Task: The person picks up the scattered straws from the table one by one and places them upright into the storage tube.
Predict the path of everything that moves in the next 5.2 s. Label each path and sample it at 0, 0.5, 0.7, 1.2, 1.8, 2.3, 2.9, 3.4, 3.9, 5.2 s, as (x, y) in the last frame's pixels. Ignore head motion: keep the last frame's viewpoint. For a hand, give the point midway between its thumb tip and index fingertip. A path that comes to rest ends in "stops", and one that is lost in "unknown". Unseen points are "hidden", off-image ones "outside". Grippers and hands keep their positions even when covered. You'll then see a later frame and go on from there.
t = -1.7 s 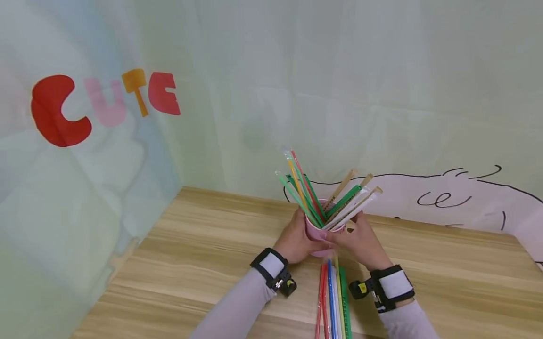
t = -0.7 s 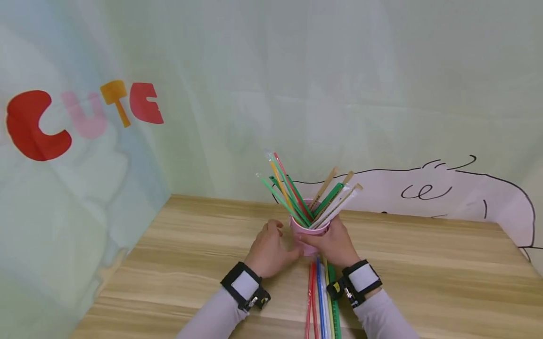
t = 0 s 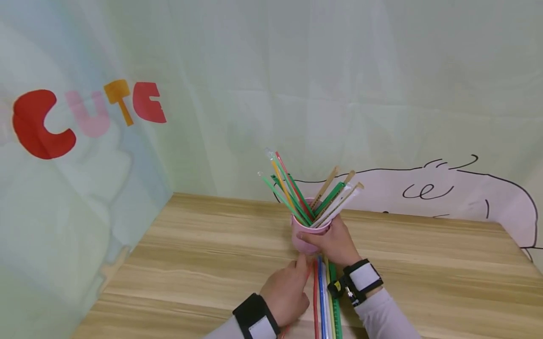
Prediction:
red wrapped straw: (286, 331) (275, 293) (267, 273) (241, 189) (277, 197) (286, 201) stops
left hand: (293, 277) (271, 267) (253, 237) (217, 181) (259, 186) (272, 197) (288, 222) (306, 221) (302, 221) (302, 219)
right hand: (294, 216) (294, 216) (293, 216) (294, 217) (293, 216) (293, 216) (293, 217) (294, 216) (293, 216) (324, 289)

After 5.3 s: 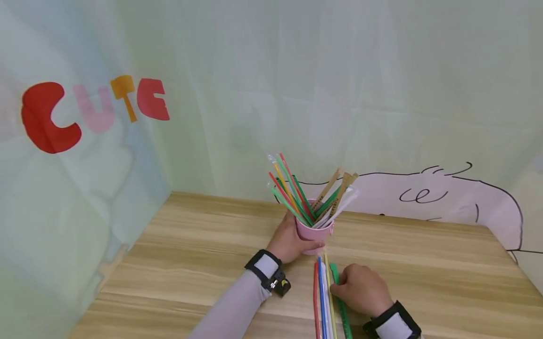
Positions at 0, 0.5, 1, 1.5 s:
green wrapped straw: (343, 309) (365, 291) (376, 233) (370, 193)
right hand: (324, 287) (349, 255) (378, 202) (379, 179)

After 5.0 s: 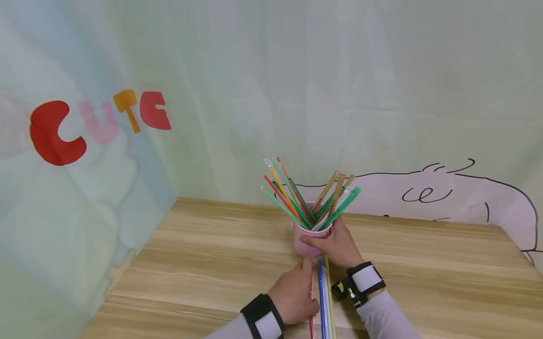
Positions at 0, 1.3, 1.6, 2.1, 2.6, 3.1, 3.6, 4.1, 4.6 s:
red wrapped straw: (311, 303) (248, 197) (270, 202) (283, 204) stops
left hand: (304, 283) (222, 188) (248, 191) (270, 198) (274, 215) (300, 225) (305, 222) stops
right hand: (297, 219) (296, 220) (296, 220) (297, 220) (297, 220) (297, 220) (295, 220) (299, 222) (323, 267)

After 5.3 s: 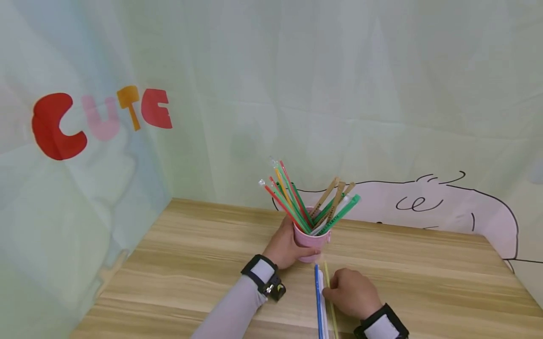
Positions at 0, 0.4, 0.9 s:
yellow wrapped straw: (332, 304) (336, 302) (377, 240)
right hand: (318, 290) (323, 287) (377, 221)

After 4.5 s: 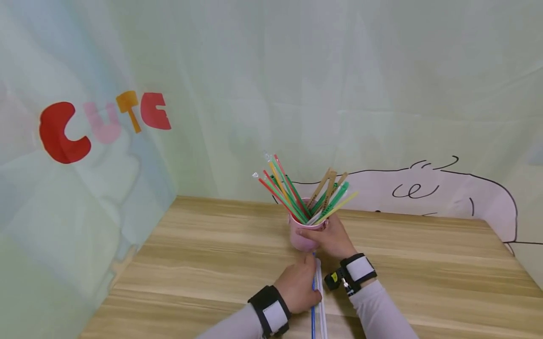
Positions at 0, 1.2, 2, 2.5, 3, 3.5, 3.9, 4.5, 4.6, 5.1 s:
blue wrapped straw: (313, 306) (243, 192) (282, 206) stops
white paper-wrapped straw: (322, 303) (322, 303) (322, 303) (322, 303) (322, 303) (322, 303) (324, 307) (330, 307) (331, 307) (343, 301)
left hand: (305, 277) (219, 185) (270, 203) (292, 219) (302, 218) stops
right hand: (291, 214) (291, 215) (291, 215) (291, 215) (289, 215) (306, 226) (313, 285) (323, 282) (322, 284) (327, 273)

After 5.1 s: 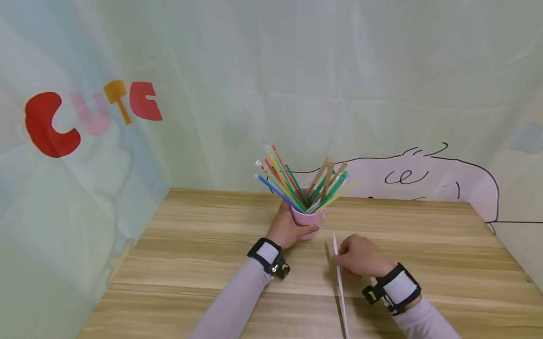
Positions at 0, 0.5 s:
white paper-wrapped straw: (340, 285) (353, 193)
right hand: (325, 259) (358, 179)

